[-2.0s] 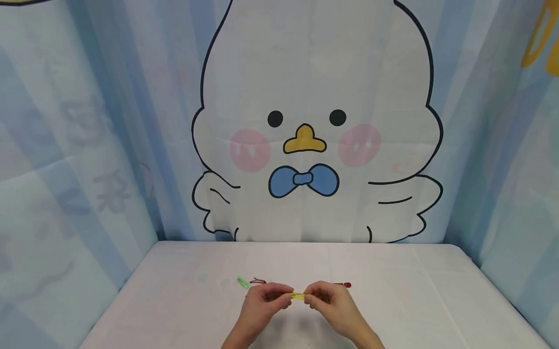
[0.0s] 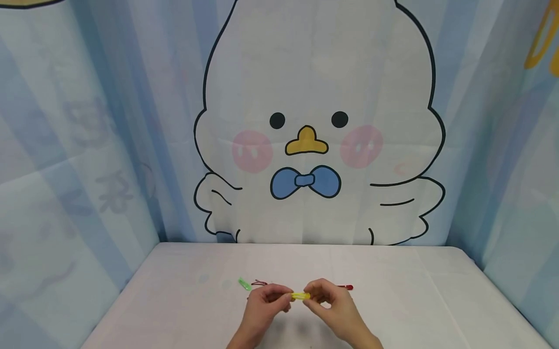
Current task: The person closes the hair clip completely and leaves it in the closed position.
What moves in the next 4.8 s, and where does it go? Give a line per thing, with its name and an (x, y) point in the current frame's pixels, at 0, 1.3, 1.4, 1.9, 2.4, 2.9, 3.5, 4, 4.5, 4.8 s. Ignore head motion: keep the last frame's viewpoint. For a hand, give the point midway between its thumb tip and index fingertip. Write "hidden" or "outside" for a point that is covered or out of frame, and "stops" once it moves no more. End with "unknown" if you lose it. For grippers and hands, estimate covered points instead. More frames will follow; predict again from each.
yellow snap hair clip: (300, 296) (300, 296) (299, 295) (300, 297) (302, 296) (302, 293) (307, 296) (326, 294) (335, 299) (341, 304)
left hand: (293, 290) (294, 291) (294, 290) (292, 290) (294, 291) (296, 292) (285, 293) (264, 288) (251, 290) (249, 294)
right hand: (306, 294) (306, 291) (306, 292) (304, 298) (305, 296) (307, 294) (312, 296) (331, 295) (341, 300) (346, 304)

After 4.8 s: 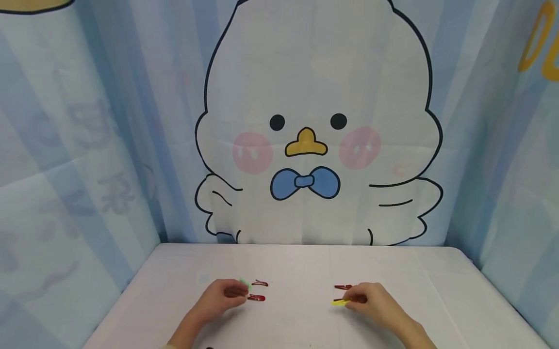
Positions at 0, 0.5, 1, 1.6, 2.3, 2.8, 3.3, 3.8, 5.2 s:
yellow snap hair clip: (341, 303) (345, 308) (345, 312) stops
red snap hair clip: (256, 298) (255, 297) (256, 298) (255, 298) (258, 294) (270, 293) (281, 292) (289, 295) (295, 301)
left hand: (250, 293) (253, 294) (255, 294) (255, 293) (257, 287) (268, 284) (277, 283) (283, 285) (291, 289)
right hand: (345, 303) (350, 306) (351, 309) (353, 309) (350, 294) (343, 285) (331, 282) (317, 287) (303, 297)

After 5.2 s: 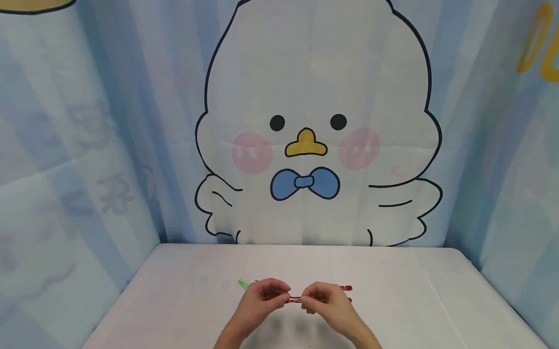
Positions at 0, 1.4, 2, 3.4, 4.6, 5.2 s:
red snap hair clip: (295, 300) (297, 296) (295, 294) (299, 293) (313, 283) (318, 281)
left hand: (291, 289) (293, 292) (290, 291) (293, 291) (252, 278) (237, 277)
right hand: (303, 297) (304, 294) (303, 292) (303, 294) (316, 284) (322, 280)

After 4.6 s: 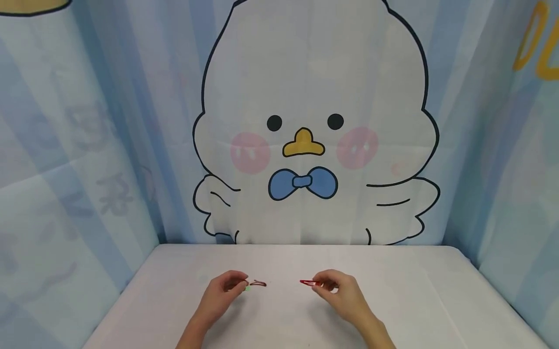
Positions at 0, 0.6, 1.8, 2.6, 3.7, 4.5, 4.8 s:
green snap hair clip: (246, 288) (246, 288) (246, 288) (243, 284) (242, 273) (260, 273) (269, 275)
left hand: (250, 278) (236, 277) (241, 277) (241, 280) (239, 273) (256, 270) (266, 271)
right hand: (313, 283) (320, 279) (326, 284) (327, 281) (334, 271) (329, 271) (327, 272)

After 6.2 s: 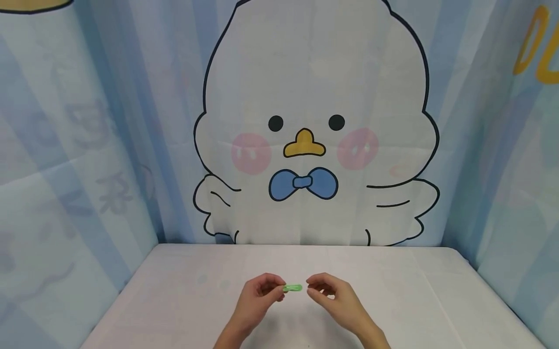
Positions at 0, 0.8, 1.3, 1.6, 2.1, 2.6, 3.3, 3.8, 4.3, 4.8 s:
green snap hair clip: (293, 288) (301, 290) (300, 288) (299, 289) (300, 291) (300, 293) (303, 294) (304, 293) (306, 287) (313, 278)
left hand: (288, 281) (295, 283) (296, 283) (298, 286) (296, 287) (296, 290) (295, 288) (297, 287) (289, 282) (272, 276)
right hand: (308, 284) (304, 289) (308, 288) (308, 288) (307, 288) (306, 290) (306, 294) (308, 293) (309, 287) (318, 279)

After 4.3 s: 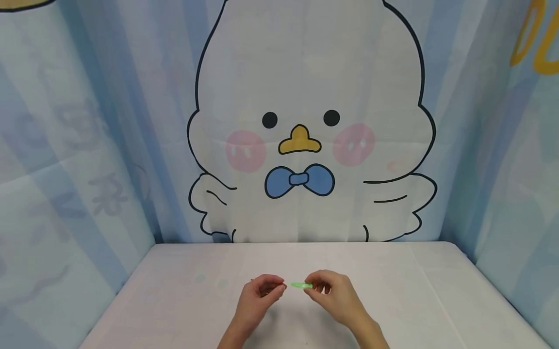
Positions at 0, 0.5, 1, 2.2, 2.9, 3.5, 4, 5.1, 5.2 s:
green snap hair clip: (302, 285) (310, 275) (316, 275) (320, 288) (321, 294) stops
dark red snap hair clip: (253, 282) (253, 282) (253, 282) (253, 282) (255, 282) (256, 283) (253, 276) (274, 281) (276, 282)
left hand: (286, 280) (268, 274) (251, 270) (249, 278) (251, 280) (251, 281) (250, 276) (268, 276) (270, 276)
right hand: (306, 285) (314, 277) (320, 275) (325, 287) (325, 291) (322, 284) (321, 280) (312, 280) (312, 280)

